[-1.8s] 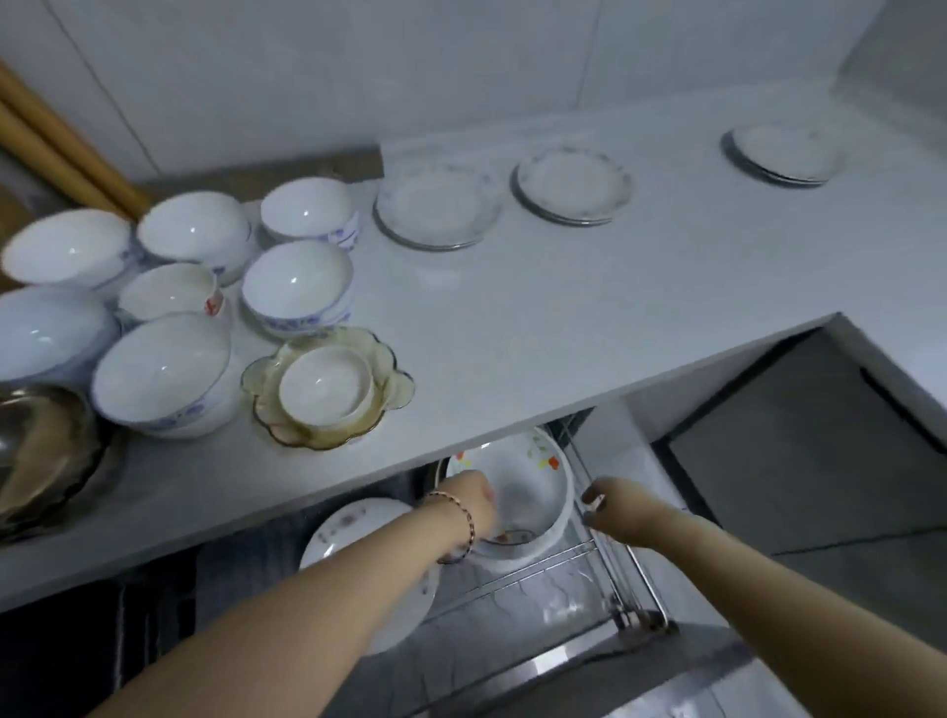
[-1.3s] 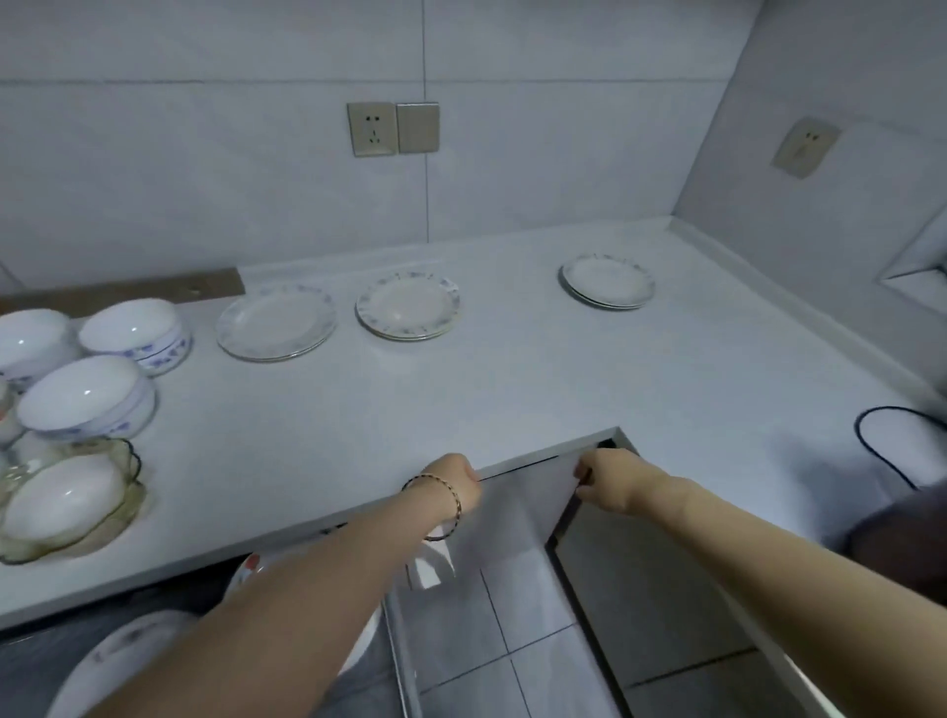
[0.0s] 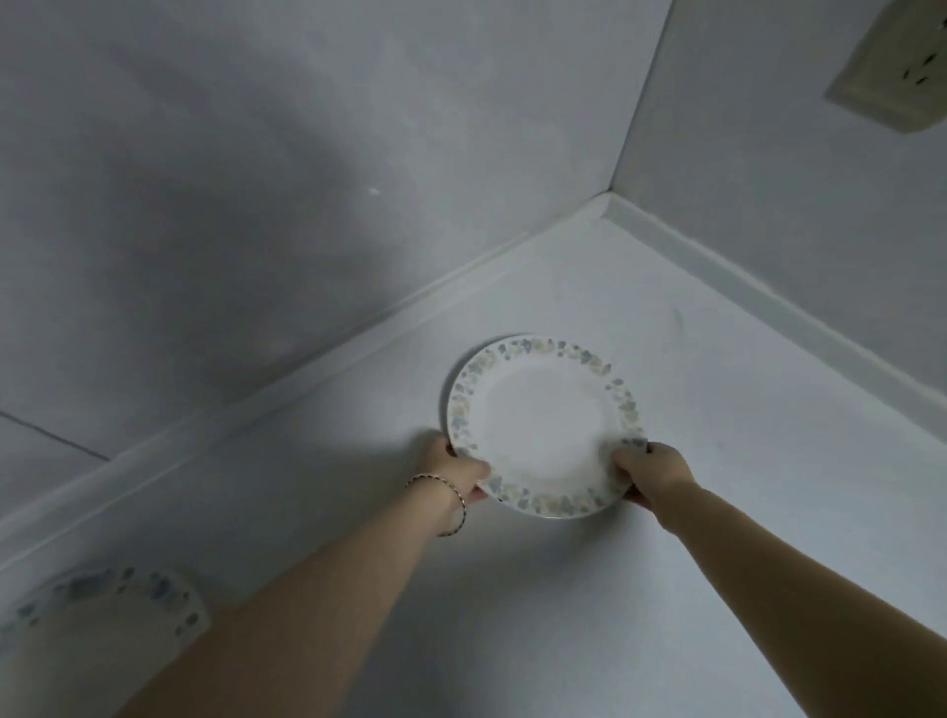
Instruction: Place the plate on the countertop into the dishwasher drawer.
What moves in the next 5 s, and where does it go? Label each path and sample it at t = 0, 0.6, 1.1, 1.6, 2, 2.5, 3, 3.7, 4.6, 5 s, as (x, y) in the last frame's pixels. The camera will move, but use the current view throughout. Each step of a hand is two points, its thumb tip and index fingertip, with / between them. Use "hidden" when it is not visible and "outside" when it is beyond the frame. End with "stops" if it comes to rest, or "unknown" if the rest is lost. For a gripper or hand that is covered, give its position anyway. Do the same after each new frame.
stack of plates with pastel floral rims: (545, 426) (568, 618) outside hidden hidden outside outside outside outside outside
left hand: (486, 475)/(480, 450) outside/(484, 686) unknown
right hand: (616, 463)/(616, 464) (682, 634)/(663, 604) outside unknown

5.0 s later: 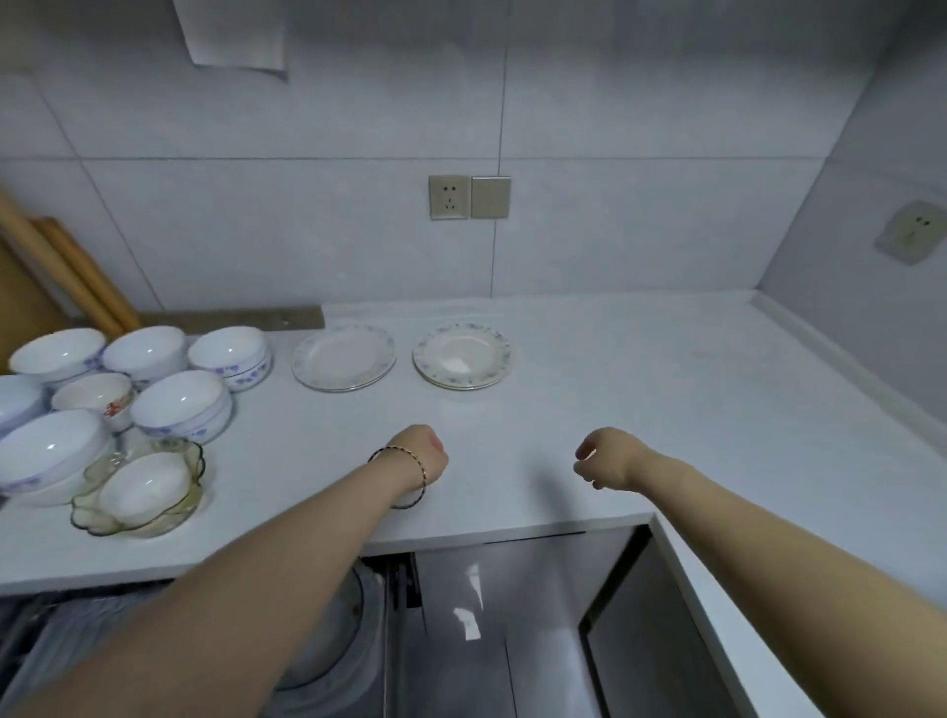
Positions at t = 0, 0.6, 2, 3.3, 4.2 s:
stack of cream plates with blue floral rims: (462, 357) (462, 357) (472, 448) (92, 695) (150, 675)
left hand: (433, 456)/(446, 457) (447, 363)/(432, 363) (425, 500)/(420, 493) outside outside/(81, 705)
right hand: (584, 465)/(586, 467) (522, 359)/(526, 360) (525, 449)/(528, 434) (155, 703)/(185, 684) (192, 709)/(217, 687)

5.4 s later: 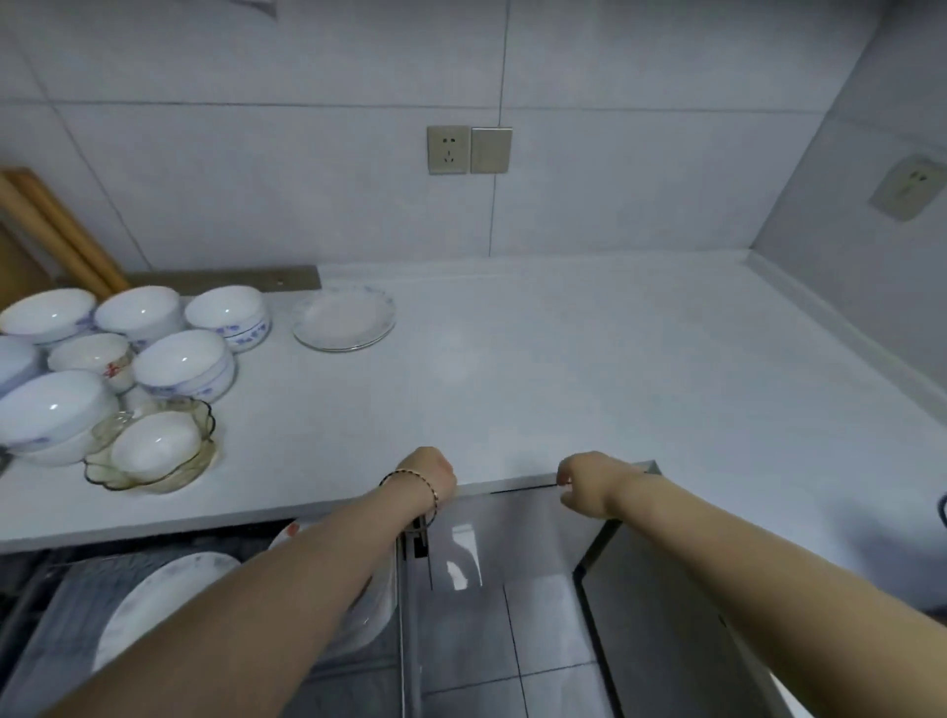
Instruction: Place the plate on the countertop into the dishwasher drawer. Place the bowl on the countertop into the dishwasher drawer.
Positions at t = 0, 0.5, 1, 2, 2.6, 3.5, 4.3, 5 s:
stack of white plates with pale blue rims: (343, 318) (343, 318) (343, 318) (358, 343) (306, 483) (111, 708) (165, 637) (167, 621)
left hand: (438, 485)/(453, 488) (369, 382)/(378, 381) (349, 345)/(342, 351) (346, 371)/(329, 372) (267, 576)/(229, 548) outside (101, 685)/(105, 672) (103, 661)/(97, 635)
right hand: (566, 488)/(561, 475) (489, 362)/(484, 357) (421, 317)/(420, 318) (404, 333)/(404, 339) (379, 461)/(382, 467) (200, 677)/(199, 691) (211, 664)/(212, 662) (209, 650)/(229, 654)

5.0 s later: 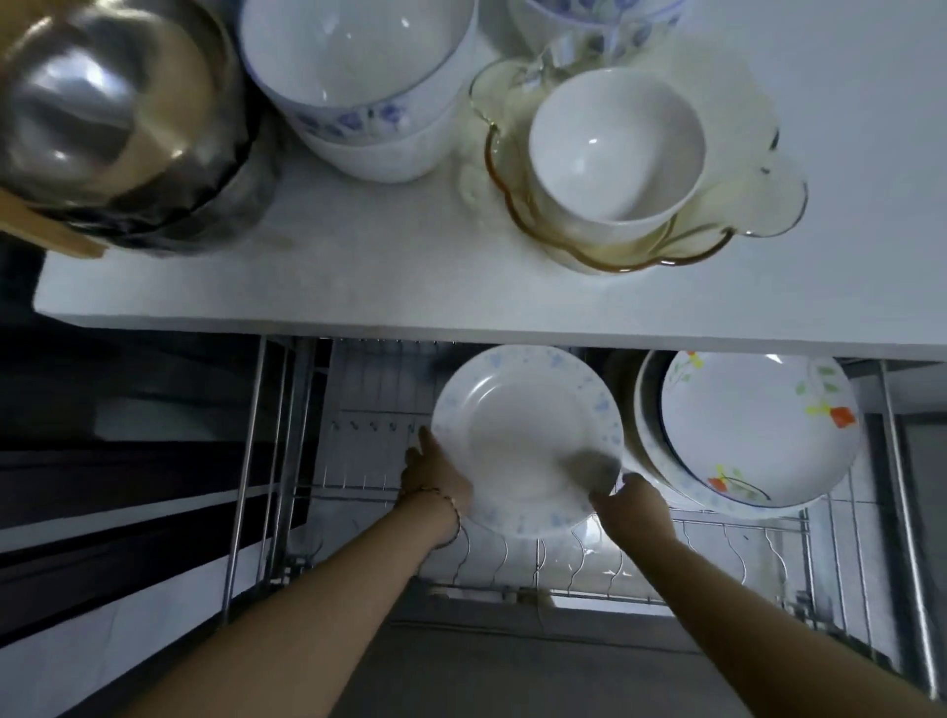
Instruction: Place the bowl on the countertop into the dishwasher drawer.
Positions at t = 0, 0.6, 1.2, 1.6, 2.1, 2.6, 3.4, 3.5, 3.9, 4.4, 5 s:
scalloped amber glass dish with small white bowl: (621, 160) (621, 157) (383, 485) (353, 411) (386, 380) (375, 381) stops
stack of stainless steel bowls: (126, 121) (126, 121) (126, 121) (126, 121) (126, 121) (126, 121) (219, 436) (273, 541) (379, 561) (396, 556) (397, 545)
left hand: (468, 477)/(432, 432) (548, 193)/(534, 148) (214, 485)/(231, 460) (243, 455)/(259, 436) (241, 463)/(255, 436) (188, 383)/(199, 360) (104, 425)/(121, 356) (192, 538)/(226, 472) (349, 534)/(341, 525) (361, 546)/(337, 512) (287, 66)/(291, 71)
right hand: (596, 490)/(607, 492) (626, 227)/(614, 213) (443, 557)/(425, 467) (375, 462)/(374, 430) (414, 410)/(420, 400) (338, 383)/(331, 376) (335, 471)/(298, 397) (357, 554)/(316, 484) (425, 567)/(444, 550) (443, 552)/(465, 533) (385, 59)/(448, 117)

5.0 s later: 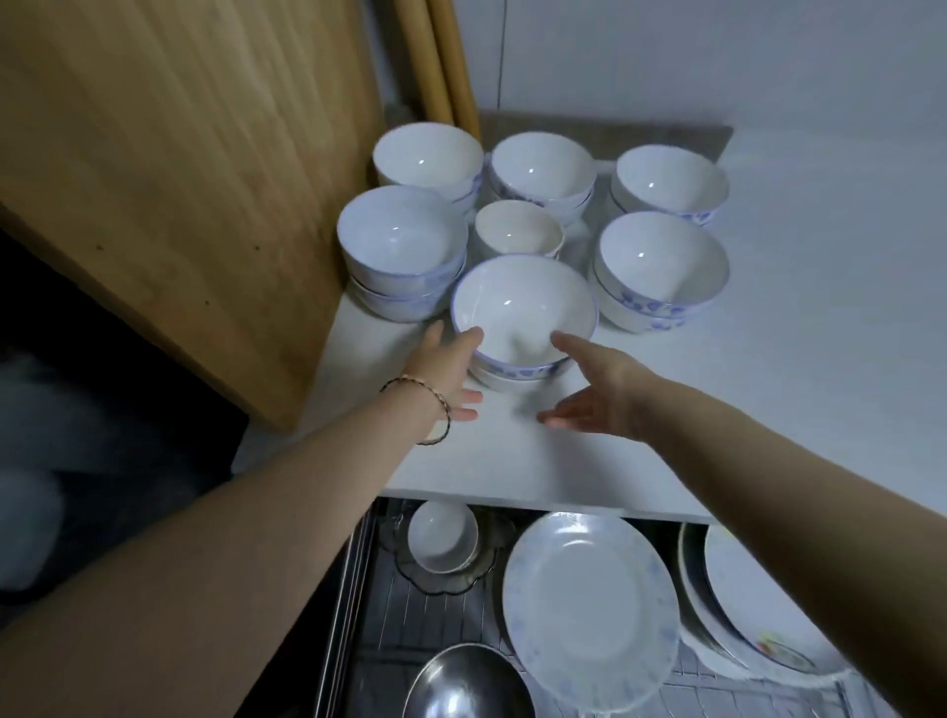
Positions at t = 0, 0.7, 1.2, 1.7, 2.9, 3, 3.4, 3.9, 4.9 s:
stack of large blue-rimmed white bowls: (524, 317) (752, 596) outside outside outside outside outside outside hidden
stack of white bowls with blue flowers: (660, 269) (660, 269) (660, 269) (660, 269) (660, 269) (660, 269) (659, 269) (816, 484) outside
left hand: (481, 333)/(464, 324) (672, 626)/(680, 552) outside/(809, 706) outside/(760, 714) (652, 546)/(684, 542) (598, 482)/(623, 475) (507, 422)/(514, 414) (765, 478)/(712, 441) outside/(787, 706)
right hand: (546, 336)/(563, 357) (815, 669)/(778, 577) outside outside/(836, 685) (812, 508)/(773, 490) (731, 408)/(719, 393) (665, 314)/(659, 305) (873, 542)/(841, 507) outside/(895, 706)

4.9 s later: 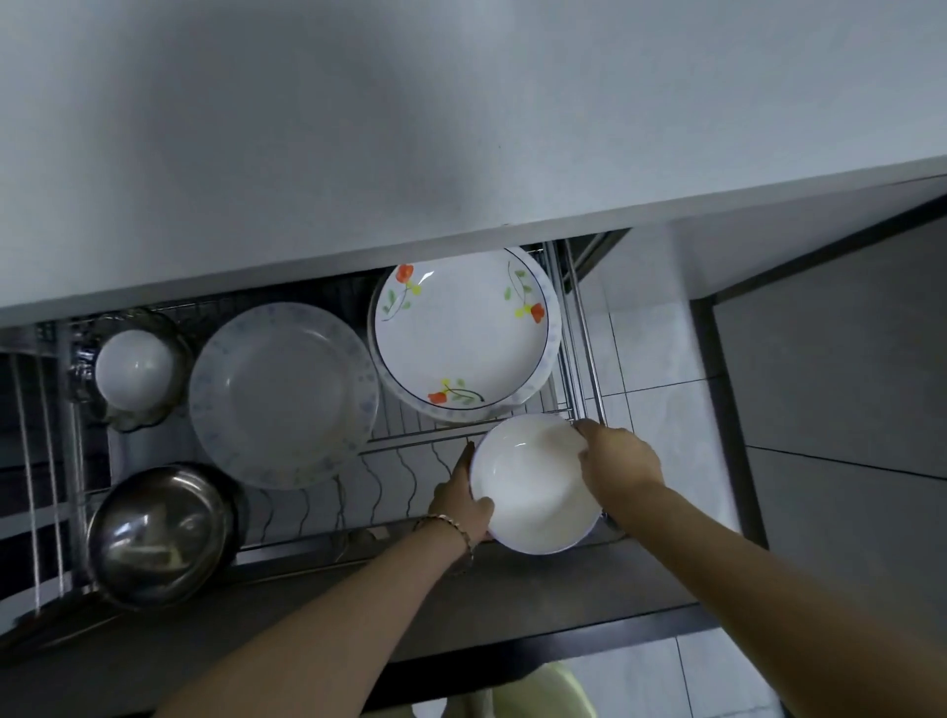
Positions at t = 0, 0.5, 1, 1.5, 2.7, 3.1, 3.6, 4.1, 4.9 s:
stack of small white bowls with red motif: outside outside outside outside outside (322, 505) (365, 515) (343, 520) hidden
left hand: (487, 505)/(481, 438) (491, 509)/(485, 441) (509, 505)/(494, 449) (138, 289)/(165, 281) outside (280, 527)/(288, 464) (281, 504)/(293, 487) (253, 510)/(261, 499) outside
right hand: (593, 446)/(574, 414) (581, 424)/(571, 408) (569, 424)/(565, 407) (235, 221)/(250, 224) (3, 185)/outside (356, 521)/(375, 462) (398, 505)/(403, 464) (371, 509)/(397, 466) outside

